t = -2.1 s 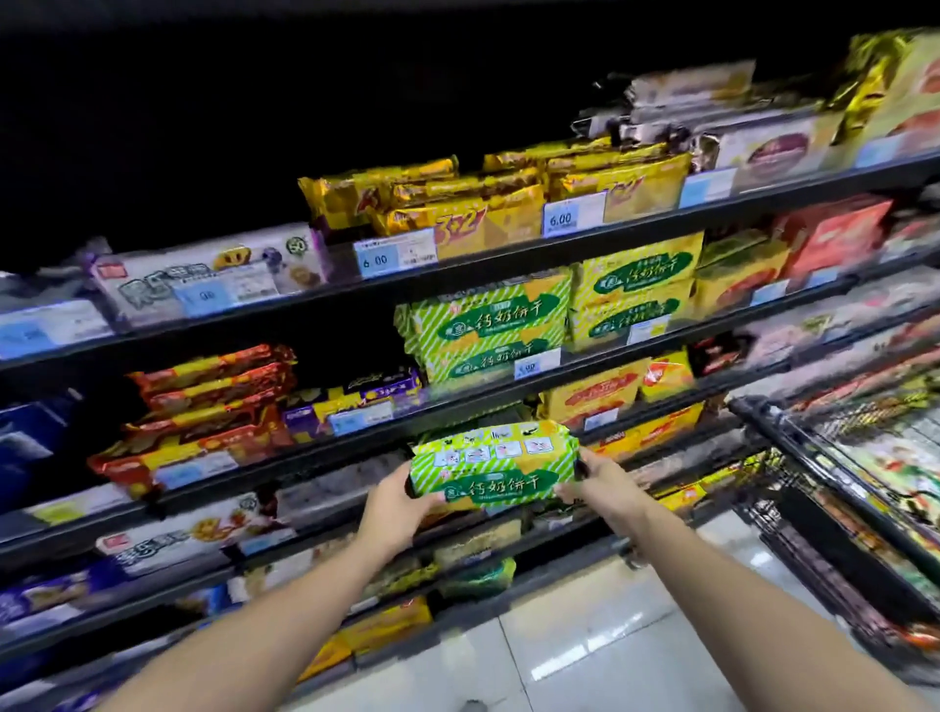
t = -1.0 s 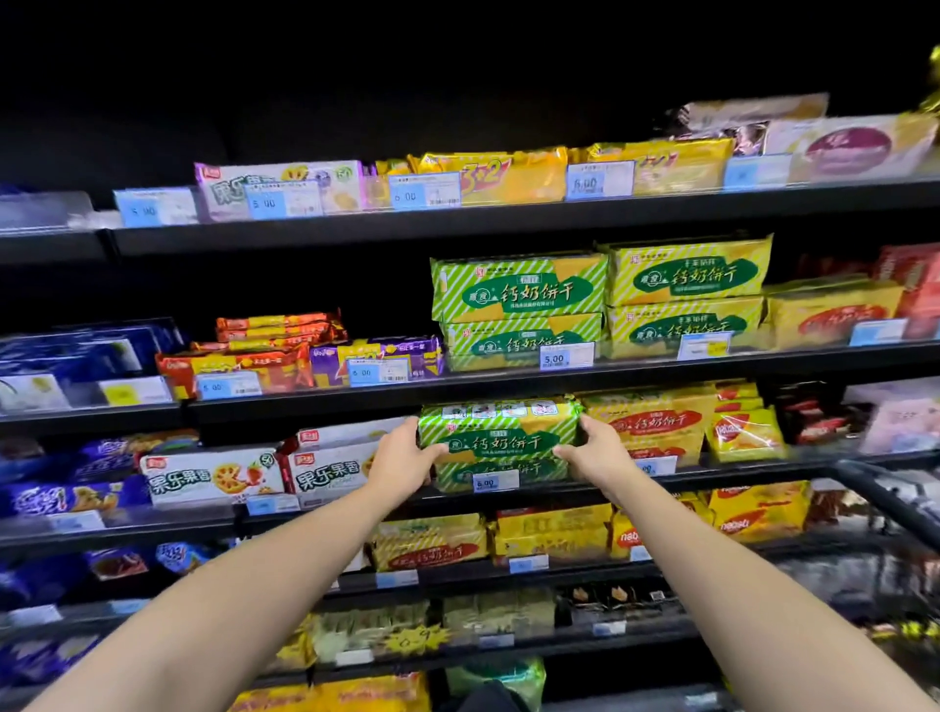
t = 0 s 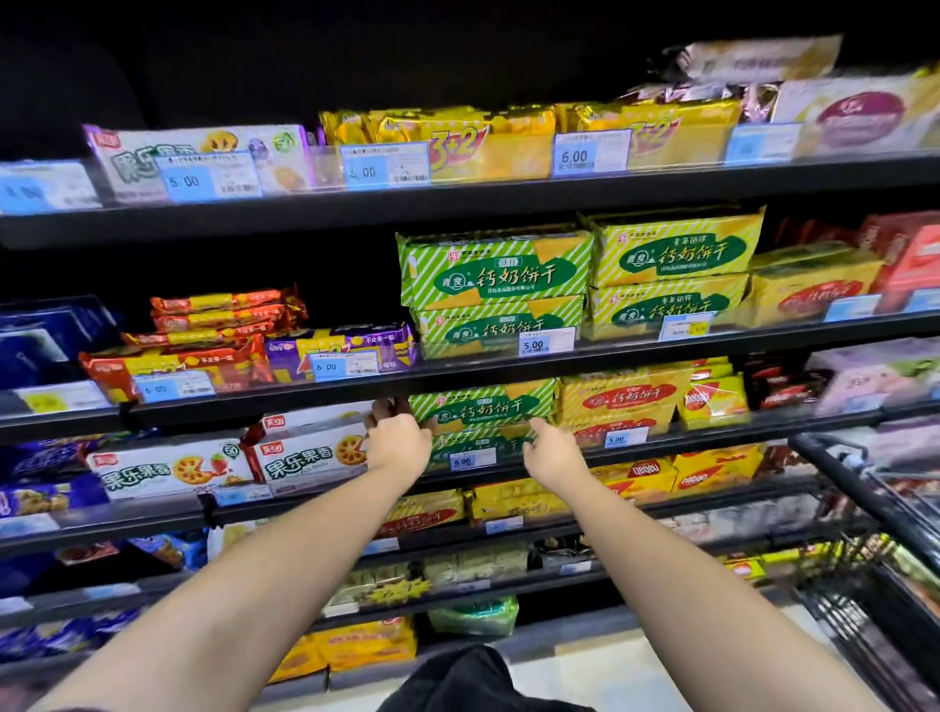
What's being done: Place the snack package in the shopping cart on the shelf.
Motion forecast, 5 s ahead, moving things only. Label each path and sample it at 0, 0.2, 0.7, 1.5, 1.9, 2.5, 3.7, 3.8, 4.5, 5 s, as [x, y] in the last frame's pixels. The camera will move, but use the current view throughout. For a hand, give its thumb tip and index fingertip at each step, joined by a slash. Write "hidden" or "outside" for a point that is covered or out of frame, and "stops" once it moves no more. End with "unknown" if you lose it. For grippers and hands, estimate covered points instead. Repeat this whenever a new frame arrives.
left hand: [427, 424]/[403, 433] [428, 434]/[398, 441] [452, 471]/[437, 449] outside unknown
right hand: [528, 440]/[533, 421] [528, 444]/[531, 419] [525, 468]/[521, 440] outside/[234, 669] outside unknown

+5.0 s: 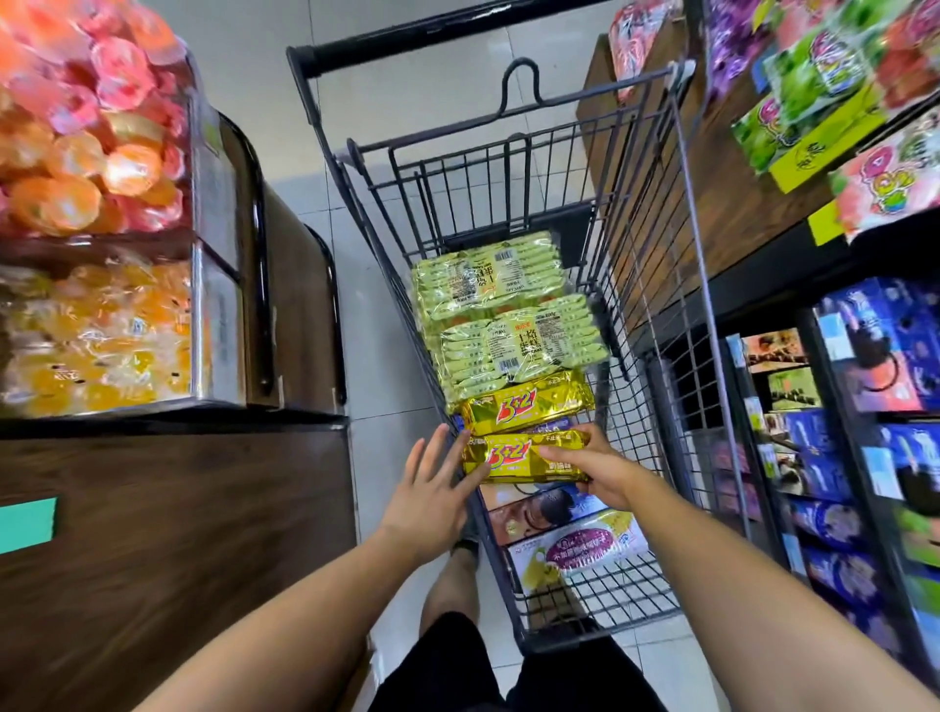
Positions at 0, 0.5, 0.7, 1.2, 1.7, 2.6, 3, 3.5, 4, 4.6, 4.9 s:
yellow 3+2 biscuit pack: [524, 455] [594, 482] [667, 526] outside outside hidden hidden hidden hidden hidden hidden
left hand: [462, 502]/[485, 459] [524, 455]/[519, 420] [620, 476]/[589, 467] outside outside unknown
right hand: [538, 452]/[563, 427] [620, 503]/[640, 480] [702, 567]/[723, 533] outside outside unknown

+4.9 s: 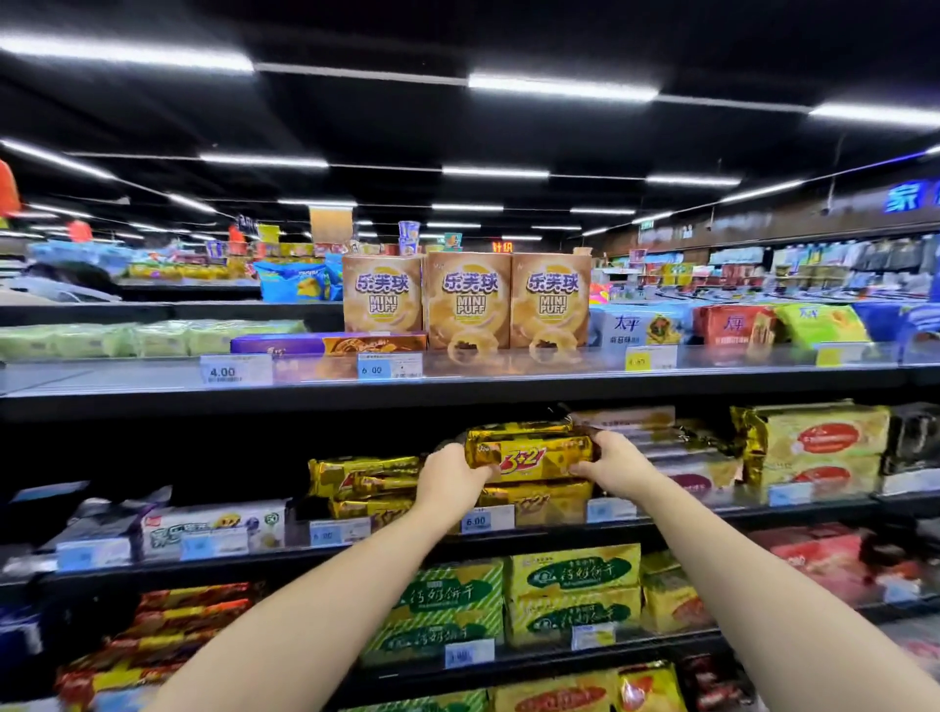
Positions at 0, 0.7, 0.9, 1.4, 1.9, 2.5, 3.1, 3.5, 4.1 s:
left hand: [499, 464]/[474, 472] [502, 477]/[477, 493] [496, 479]/[473, 492] [480, 524]/[462, 488] outside unknown
right hand: [570, 471]/[584, 457] [580, 479]/[595, 463] [580, 481]/[595, 454] [557, 513]/[564, 481] [294, 705]/[314, 651] outside unknown

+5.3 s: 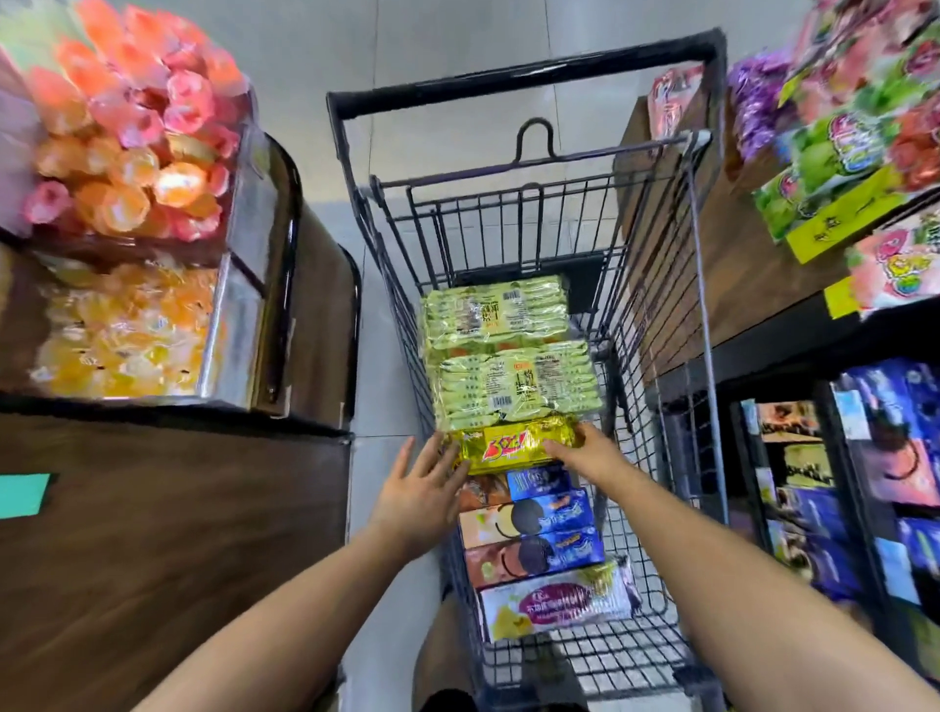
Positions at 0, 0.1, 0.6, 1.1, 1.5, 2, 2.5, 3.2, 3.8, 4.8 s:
yellow 3+2 biscuit pack: [514, 443] [512, 444] [499, 441] [569, 465] [711, 615] outside hidden hidden hidden hidden
left hand: [462, 494]/[465, 455] [456, 500]/[459, 462] [454, 491]/[451, 452] [509, 437]/[498, 409] [672, 551]/[654, 564] outside unknown
right hand: [541, 438]/[579, 424] [536, 436]/[574, 425] [512, 433]/[550, 418] [595, 467]/[631, 444] [770, 656]/[815, 624] outside unknown

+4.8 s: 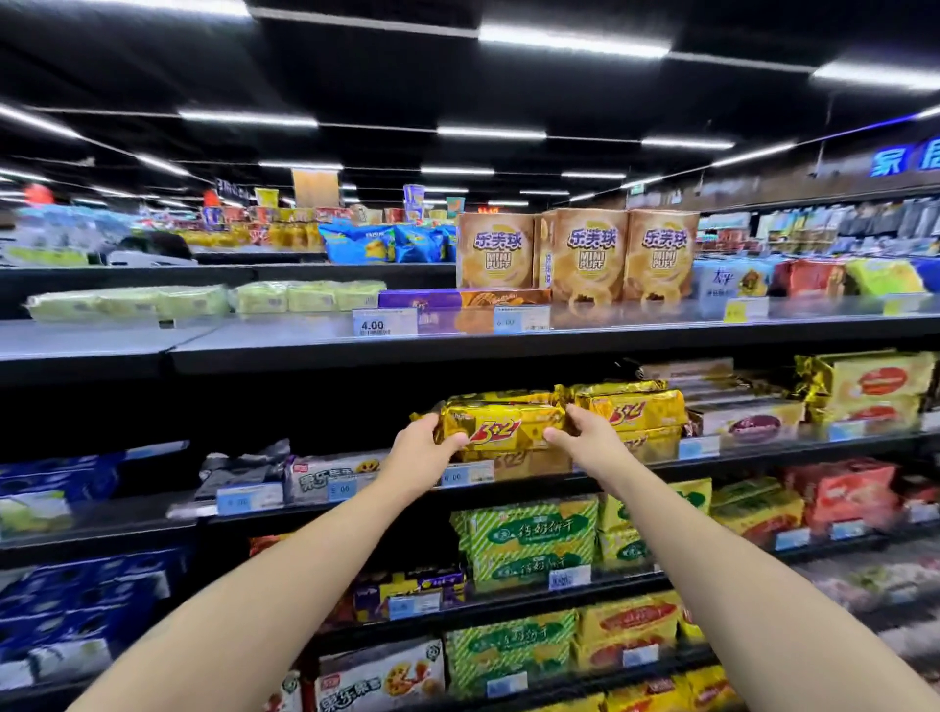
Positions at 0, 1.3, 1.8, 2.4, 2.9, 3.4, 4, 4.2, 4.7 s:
left hand: [465, 434]/[453, 439] [482, 460]/[452, 434] [451, 633]/[441, 600] outside unknown
right hand: [545, 429]/[567, 404] [543, 470]/[554, 485] [482, 603]/[493, 603] outside unknown

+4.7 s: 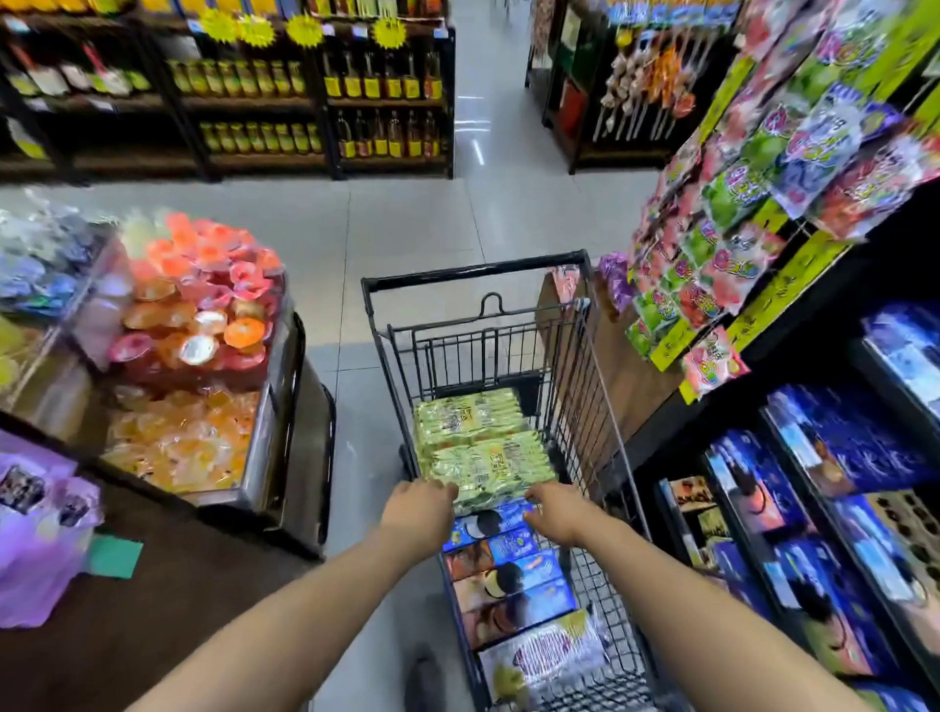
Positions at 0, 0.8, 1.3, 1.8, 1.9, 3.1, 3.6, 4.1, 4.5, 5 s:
pale green cake multipack: [489, 467] [493, 469] [487, 473] [523, 471] [539, 476] outside hidden hidden hidden hidden
left hand: [435, 508]/[444, 502] [460, 495]/[452, 469] [456, 498]/[451, 473] [469, 482]/[455, 463] [476, 475]/[461, 460] outside unknown
right hand: [523, 515]/[528, 495] [519, 441]/[542, 445] [515, 456]/[522, 463] [547, 467]/[571, 453] [565, 477]/[587, 461] unknown

